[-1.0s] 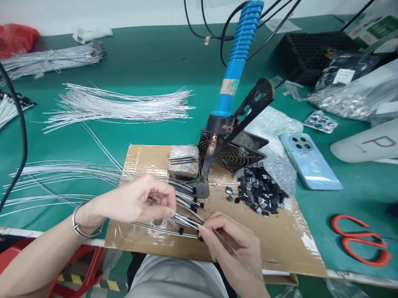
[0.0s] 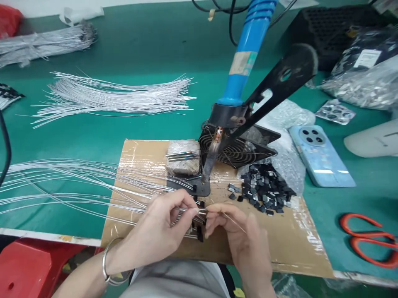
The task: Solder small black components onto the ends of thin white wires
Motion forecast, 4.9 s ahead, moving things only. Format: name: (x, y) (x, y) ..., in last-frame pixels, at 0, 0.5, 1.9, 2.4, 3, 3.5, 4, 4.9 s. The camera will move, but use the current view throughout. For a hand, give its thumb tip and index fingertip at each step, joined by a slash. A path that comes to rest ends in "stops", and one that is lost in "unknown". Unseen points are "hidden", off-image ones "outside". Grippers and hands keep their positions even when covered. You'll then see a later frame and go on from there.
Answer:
thin silver solder wire: (235, 223) (235, 228) (240, 230) (241, 229) (240, 227) (241, 231) (240, 225) (243, 232)
small bunch of thin white wires: (115, 190) (116, 201) stops
left hand: (194, 210)/(194, 219) (197, 207)/(196, 218) (196, 212)/(191, 222) (194, 209)/(194, 219) (196, 205)/(194, 215) (195, 207)/(193, 217) (196, 211)/(194, 221) (196, 203)/(195, 211)
right hand: (240, 211)/(208, 213) (205, 213)/(203, 218) (208, 215)/(204, 218) (210, 211)/(203, 215) (213, 208)/(202, 207) (207, 211)/(202, 211) (208, 212)/(205, 220) (219, 209)/(209, 206)

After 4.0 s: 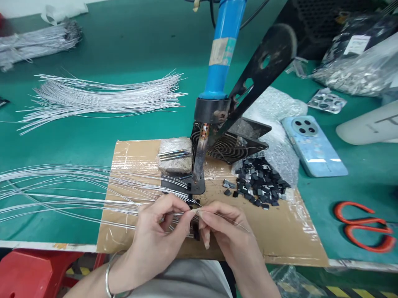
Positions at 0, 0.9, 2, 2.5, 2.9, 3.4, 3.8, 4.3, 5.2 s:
thin silver solder wire: (234, 223) (237, 230) (257, 230) (256, 228) (251, 227) (248, 227) (245, 227) (246, 232) (241, 237)
small bunch of thin white wires: (109, 206) (108, 207) (110, 207) (110, 205) (111, 205) (111, 205) (113, 203) (114, 202) (112, 194)
small black component: (235, 194) (235, 194) hidden (220, 205) (213, 208) (209, 207) (205, 205) (201, 206) (198, 197)
left hand: (190, 211)/(189, 221) (190, 203)/(189, 211) (188, 203)/(190, 209) (188, 202)/(188, 210) (189, 203)/(190, 210) (191, 204)/(193, 210) (194, 205)/(195, 214) (194, 205)/(196, 215) (191, 197)/(193, 206)
right hand: (202, 211)/(200, 220) (212, 207)/(204, 205) (228, 202)/(231, 202) (217, 207)/(219, 202) (215, 203)/(214, 203) (212, 202)/(210, 202) (208, 204)/(206, 203) (205, 204)/(202, 204) (224, 209)/(224, 226)

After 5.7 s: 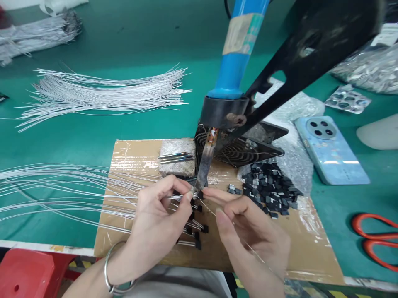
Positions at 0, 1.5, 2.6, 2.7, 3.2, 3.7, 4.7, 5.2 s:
right hand: (216, 210)/(221, 227) (216, 204)/(222, 224) (214, 205)/(220, 223) (214, 205)/(220, 223) (214, 206)/(219, 224) (212, 207)/(218, 223) (210, 207)/(215, 219) (209, 207)/(213, 218)

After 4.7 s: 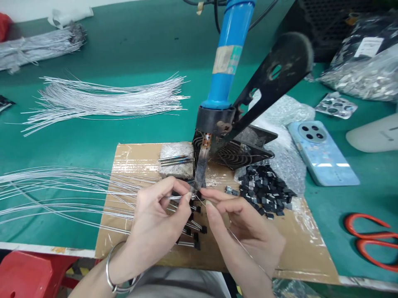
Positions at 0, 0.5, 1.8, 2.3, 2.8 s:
thin silver solder wire: (234, 237) (234, 236) (234, 236) (232, 237) (300, 237)
small bunch of thin white wires: (108, 193) (108, 193) (106, 193) (106, 193) (82, 182)
left hand: (189, 194)/(193, 202) (189, 195)/(193, 204) (188, 196)/(194, 205) (186, 197)/(189, 207) (140, 158)/(147, 154)
right hand: (207, 207)/(213, 218) (207, 207)/(210, 217) (205, 206)/(209, 217) (205, 208)/(209, 219) (269, 204)/(275, 211)

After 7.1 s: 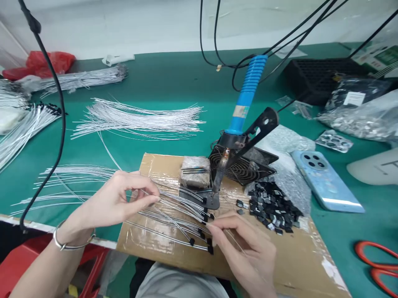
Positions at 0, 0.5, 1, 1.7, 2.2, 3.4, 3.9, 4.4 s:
thin silver solder wire: (234, 239) (230, 243) (260, 244) (249, 247) (251, 228) (248, 238) (250, 237) (251, 235)
small bunch of thin white wires: (121, 170) (138, 177) (163, 189) (145, 185) (143, 191) (145, 194) stops
left hand: (157, 198)/(157, 204) (190, 218)/(189, 228) (123, 145)/(120, 161) (211, 227)/(218, 234) (205, 212)/(203, 220) (207, 215)/(204, 224) (209, 217)/(205, 226) (207, 218)/(203, 228)
right hand: (211, 226)/(213, 236) (204, 226)/(206, 237) (234, 228)/(235, 239) (221, 229)/(222, 240) (260, 220)/(228, 224) (218, 220)/(214, 219) (219, 221)/(215, 224) (220, 219)/(215, 225)

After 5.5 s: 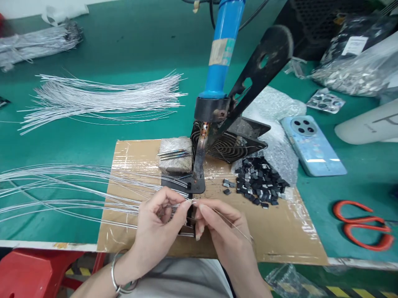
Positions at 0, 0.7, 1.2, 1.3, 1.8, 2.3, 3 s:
thin silver solder wire: (233, 224) (234, 228) (236, 227) (236, 227) (240, 225) (233, 225) (262, 222)
left hand: (186, 201)/(184, 210) (189, 206)/(189, 216) (188, 209)/(191, 218) (189, 209)/(190, 219) (189, 213)/(189, 222) (188, 209)/(190, 216) (185, 202)/(186, 205)
right hand: (203, 207)/(196, 205) (199, 209)/(196, 210) (199, 211)/(197, 214) (199, 211)/(197, 216) (201, 214)/(202, 220) (202, 209)/(197, 211) (229, 195)/(227, 190)

